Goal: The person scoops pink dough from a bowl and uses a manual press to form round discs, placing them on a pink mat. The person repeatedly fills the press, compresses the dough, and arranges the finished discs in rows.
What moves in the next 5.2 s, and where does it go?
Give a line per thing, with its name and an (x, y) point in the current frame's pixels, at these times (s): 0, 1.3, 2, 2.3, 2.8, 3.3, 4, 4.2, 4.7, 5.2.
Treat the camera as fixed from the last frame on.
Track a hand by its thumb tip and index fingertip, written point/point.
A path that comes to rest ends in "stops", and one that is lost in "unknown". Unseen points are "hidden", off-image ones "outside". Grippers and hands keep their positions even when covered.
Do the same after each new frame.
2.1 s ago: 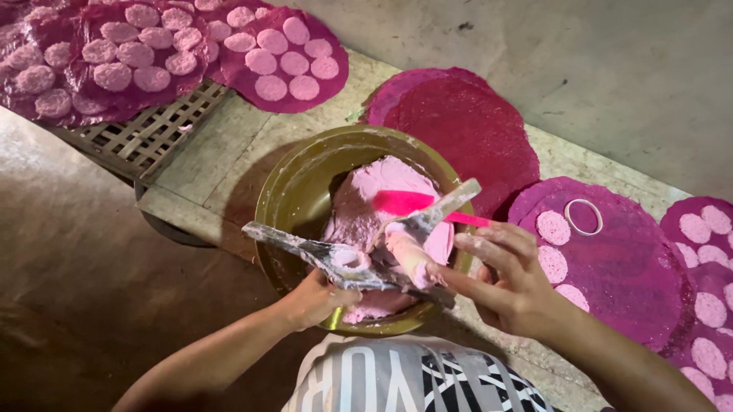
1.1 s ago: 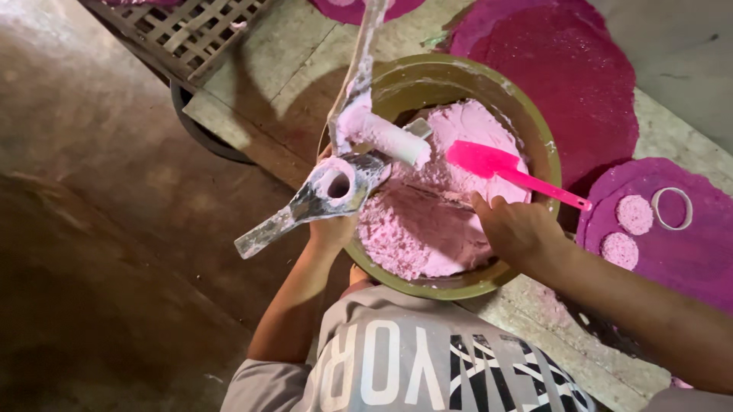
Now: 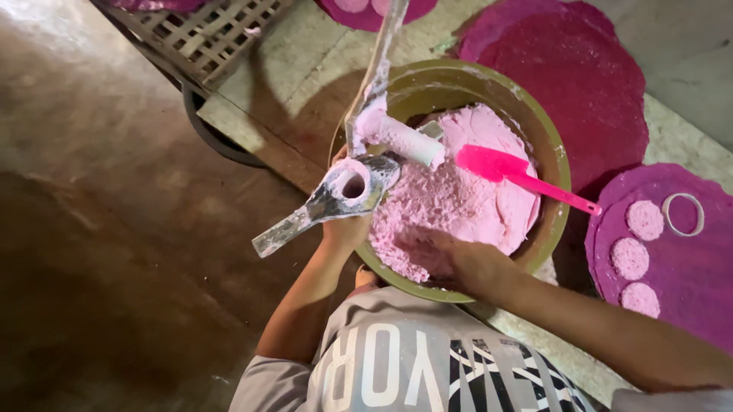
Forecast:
dough press base with brass barrel: (349, 189) (391, 198) (366, 199) (391, 202) (384, 193) (364, 195) (374, 202) (345, 189) (376, 199) (336, 141)
wooden press plunger with white piston: (372, 120) (435, 149) (416, 150) (440, 165) (436, 153) (418, 154) (429, 161) (388, 125) (431, 153) (359, 61)
flat wooden scooping stick: hidden (462, 197) (479, 198) (468, 196) (453, 192) (489, 191) (520, 229) (481, 203) (522, 214) (392, 195)
left hand: (376, 184)/(371, 174) (393, 198)/(404, 149) (403, 200)/(406, 185) (411, 203)/(419, 174) (398, 207)/(410, 176) (383, 194)/(396, 165) (406, 219)/(406, 179) (381, 198)/(367, 141) (403, 203)/(402, 147) (366, 136)/(359, 110)
right hand: (440, 277)/(424, 232) (524, 236)/(500, 202) (583, 246)/(546, 206) (464, 226)/(444, 197) (496, 229)/(485, 206) (571, 232)/(528, 191) (465, 231)/(451, 204) (567, 252)/(531, 208) (462, 223)/(437, 199) (436, 242)/(422, 208)

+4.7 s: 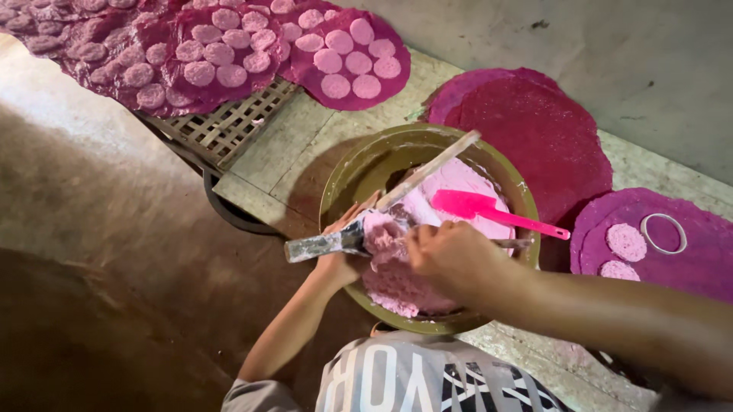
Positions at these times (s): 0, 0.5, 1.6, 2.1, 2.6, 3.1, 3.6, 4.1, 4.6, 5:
dough press base with brass barrel: (361, 235) (324, 189) (355, 195) (352, 198) (580, 331) (712, 364) outside outside outside outside
wooden press plunger with white piston: (403, 192) (338, 127) (348, 104) (393, 135) outside outside outside outside outside outside
flat wooden scooping stick: (498, 243) (385, 238) (439, 198) (450, 257) stops
white ring mold: (663, 233) (663, 233) (663, 233) (663, 233) (663, 233) (663, 233) (663, 233) (663, 233) (645, 290) (673, 280)
round magenta mesh mat: (659, 263) (659, 263) (659, 263) (659, 263) (659, 263) (659, 263) outside outside (730, 275) (730, 275)
left hand: (385, 238)/(378, 189) (349, 184)/(341, 163) (351, 186)/(340, 163) (385, 221)/(384, 200) (598, 372)/(609, 347) outside/(732, 368) (640, 202)/(632, 196) (612, 298)/(591, 275) (661, 319)/(671, 303) (720, 216)/outside
right hand: (431, 246)/(409, 228) (420, 272)/(403, 241) (465, 218)/(457, 223) (508, 218)/(485, 207) outside outside outside outside outside outside

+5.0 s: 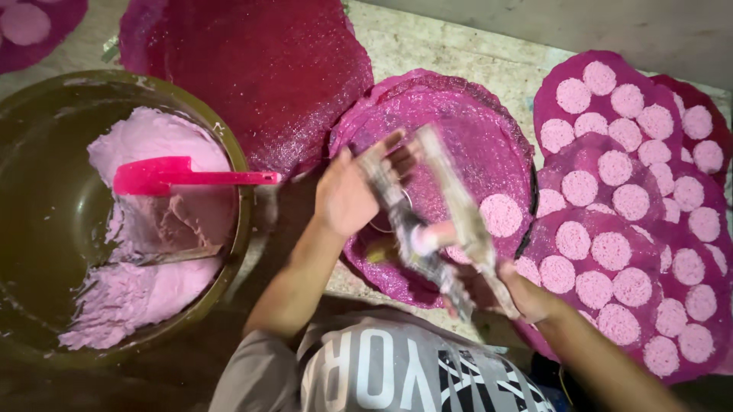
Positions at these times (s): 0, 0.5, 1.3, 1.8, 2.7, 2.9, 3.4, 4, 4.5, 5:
dough press base with brass barrel: (415, 243) (419, 208) (401, 182) (402, 192) (453, 169) (473, 177) (524, 194) (540, 195) (482, 193) (404, 188)
wooden press plunger with white piston: (467, 223) (452, 175) (423, 164) (423, 174) (501, 184) (520, 190) (571, 210) (591, 207) (522, 200) (423, 169)
white ring mold: (387, 212) (387, 212) (387, 212) (387, 212) (382, 204) (382, 206) (386, 152) (393, 177) (394, 193) (394, 193)
left hand: (345, 147)/(402, 136) (351, 140)/(360, 111) (321, 103)/(345, 107) (328, 106)/(347, 109) (377, 219)/(372, 156) (381, 234)/(382, 162) (355, 146)/(352, 130) (377, 212)/(380, 184) (403, 207)/(398, 166) (320, 103)/(344, 124)
right hand: (512, 270)/(448, 265) (498, 189)/(473, 220) (454, 185)/(457, 202) (451, 190)/(451, 222) (520, 219)/(473, 195) (540, 224)/(495, 195) (575, 258)/(531, 211) (583, 260)/(533, 223) (532, 232)/(488, 225) (454, 182)/(457, 215)

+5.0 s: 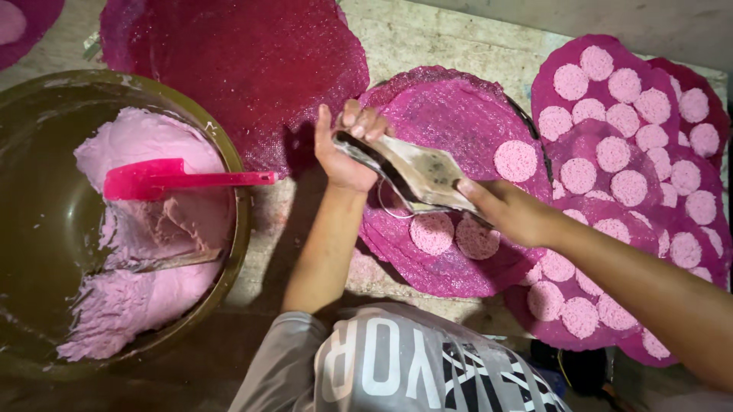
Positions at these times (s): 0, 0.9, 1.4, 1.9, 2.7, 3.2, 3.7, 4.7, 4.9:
dough press base with brass barrel: (410, 192) (395, 189) (407, 181) (413, 178) (492, 193) (538, 220) stops
wooden press plunger with white piston: (429, 172) (414, 176) (425, 169) (430, 166) (515, 189) (558, 227) stops
left hand: (321, 107)/(347, 128) (321, 109)/(338, 132) (337, 103)/(351, 121) (357, 124)/(394, 134) (381, 213)/(398, 185) (398, 231)/(386, 216) (393, 210)/(395, 210) (390, 225)/(391, 178) (402, 228)/(393, 165)
right hand: (463, 184)/(466, 217) (443, 186)/(442, 198) (455, 177)/(463, 205) (457, 180)/(457, 192) (527, 238)/(487, 227) (557, 273)/(517, 256) stops

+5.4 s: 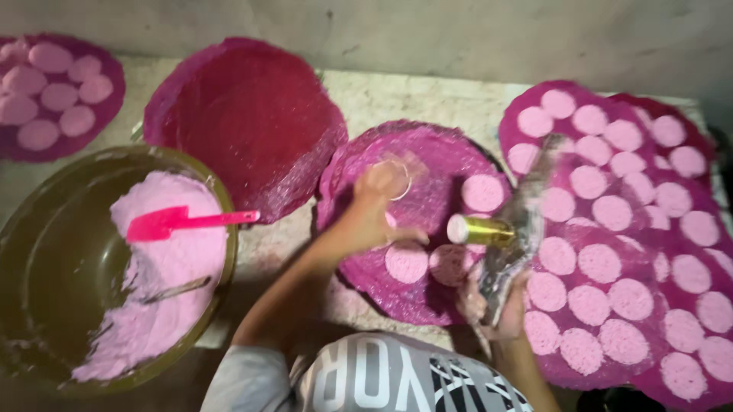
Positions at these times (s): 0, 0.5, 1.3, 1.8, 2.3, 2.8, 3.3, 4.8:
dough press base with brass barrel: (510, 240) (428, 251) outside outside (19, 355) outside outside (15, 346)
wooden press plunger with white piston: (529, 235) (424, 219) outside (62, 355) outside outside outside (43, 284)
flat wooden scooping stick: (175, 290) (175, 290) (175, 290) (175, 290) (175, 290) (175, 290) (151, 306) (30, 342)
left hand: (425, 238)/(422, 166) (423, 316)/(428, 272) outside outside (28, 387)/(45, 346) outside outside (32, 343)/(22, 310)
right hand: (533, 273)/(477, 278) (453, 275)/(430, 328) outside (95, 320)/(81, 310) outside (14, 328)/outside (160, 324)/(160, 311) (7, 363)/outside

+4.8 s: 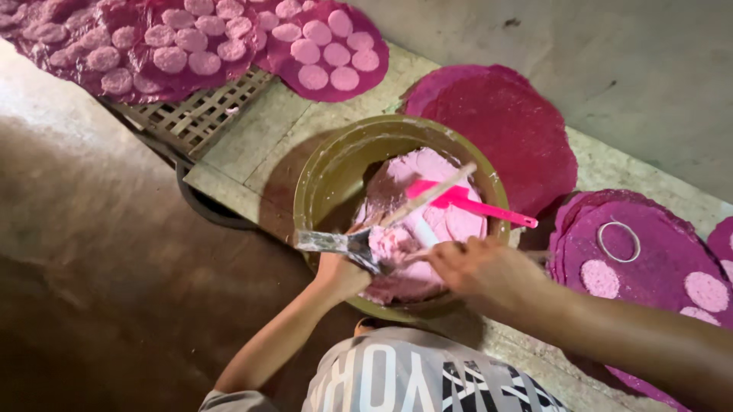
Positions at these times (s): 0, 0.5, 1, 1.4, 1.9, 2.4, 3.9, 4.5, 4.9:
dough press base with brass barrel: (366, 247) (361, 241) (334, 223) (356, 231) (357, 227) (322, 190) (487, 284) (689, 374) (713, 355)
wooden press plunger with white piston: (412, 209) (392, 201) (361, 170) (407, 189) (402, 183) (344, 124) (656, 269) outside outside
flat wooden scooping stick: (421, 254) (418, 250) (432, 240) (407, 238) (401, 235) (381, 223) (404, 267) stops
left hand: (386, 252)/(377, 221) (367, 246)/(370, 209) (351, 225)/(352, 196) (381, 249)/(382, 203) (375, 240)/(379, 192) (347, 180)/(326, 149) (498, 326)/(512, 292) (692, 387)/(703, 359) (722, 370)/(730, 336)
right hand: (460, 268)/(435, 249) (460, 267)/(435, 244) (495, 262)/(459, 235) (446, 238)/(434, 220) (443, 249)/(438, 234) (412, 246)/(400, 224) (728, 280)/(670, 202) outside outside/(715, 403)

